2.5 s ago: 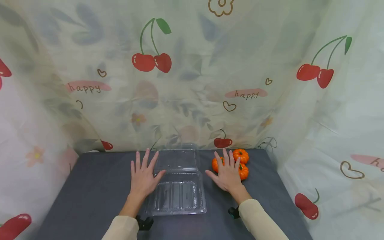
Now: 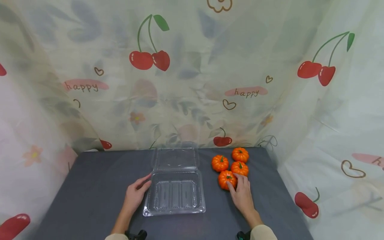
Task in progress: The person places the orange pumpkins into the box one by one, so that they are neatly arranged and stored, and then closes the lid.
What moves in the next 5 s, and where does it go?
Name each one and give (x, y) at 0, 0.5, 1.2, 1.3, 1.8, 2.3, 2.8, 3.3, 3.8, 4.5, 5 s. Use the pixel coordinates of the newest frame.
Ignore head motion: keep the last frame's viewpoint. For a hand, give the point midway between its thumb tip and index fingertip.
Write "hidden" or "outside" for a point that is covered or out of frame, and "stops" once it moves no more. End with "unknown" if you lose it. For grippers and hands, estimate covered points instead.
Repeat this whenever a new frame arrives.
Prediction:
small orange pumpkin: (227, 180) (225, 181) (221, 182) (221, 182) (220, 181) (217, 174) (212, 170) (206, 170) (197, 171) (191, 179) (189, 183)
right hand: (229, 176) (225, 177) (219, 178) (219, 178) (218, 174) (216, 168) (212, 164) (205, 166) (198, 170) (193, 178) (190, 180)

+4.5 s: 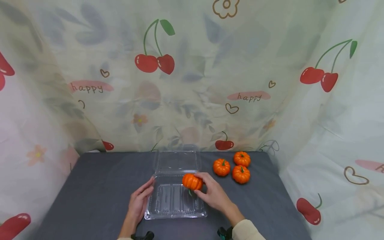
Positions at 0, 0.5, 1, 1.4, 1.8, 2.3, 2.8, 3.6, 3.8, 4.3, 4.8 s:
right hand: (194, 181) (192, 183) (190, 184) (190, 183) (190, 183) (191, 184) (190, 185) (193, 175) (195, 174) (202, 170) (209, 167)

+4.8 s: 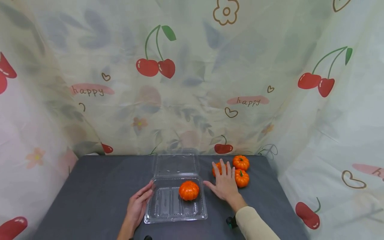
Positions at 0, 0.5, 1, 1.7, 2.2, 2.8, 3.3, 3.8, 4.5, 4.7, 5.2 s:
small orange pumpkin: (220, 171) (220, 171) (219, 171) (217, 173) (216, 176) (215, 177) (214, 174) (208, 170) (200, 183) (198, 188) (194, 196)
right hand: (208, 170) (215, 167) (216, 169) (213, 172) (212, 175) (211, 174) (211, 169) (206, 166) (198, 178) (196, 183) (193, 191)

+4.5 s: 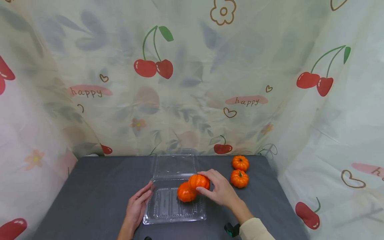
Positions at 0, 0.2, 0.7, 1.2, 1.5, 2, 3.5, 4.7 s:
small orange pumpkin: (199, 183) (197, 189) (193, 197) (190, 203) (191, 204) (190, 208) stops
right hand: (197, 179) (195, 184) (192, 192) (189, 197) (190, 199) (190, 201) (194, 186) (220, 174)

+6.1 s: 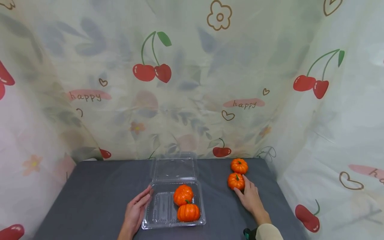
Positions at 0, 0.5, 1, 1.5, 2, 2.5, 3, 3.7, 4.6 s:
small orange pumpkin: (236, 181) (231, 181) (227, 183) (224, 176) (214, 173) (206, 173) (198, 174) (182, 178) (170, 184)
right hand: (238, 179) (230, 177) (227, 177) (224, 171) (216, 168) (208, 169) (199, 170) (185, 174) (173, 182)

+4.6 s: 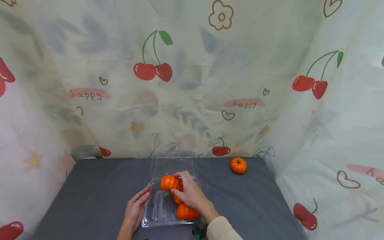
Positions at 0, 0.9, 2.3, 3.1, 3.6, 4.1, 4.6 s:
small orange pumpkin: (170, 183) (165, 188) (160, 196) stops
right hand: (173, 181) (167, 184) (162, 191) (163, 191) (166, 186) (175, 179) (185, 173)

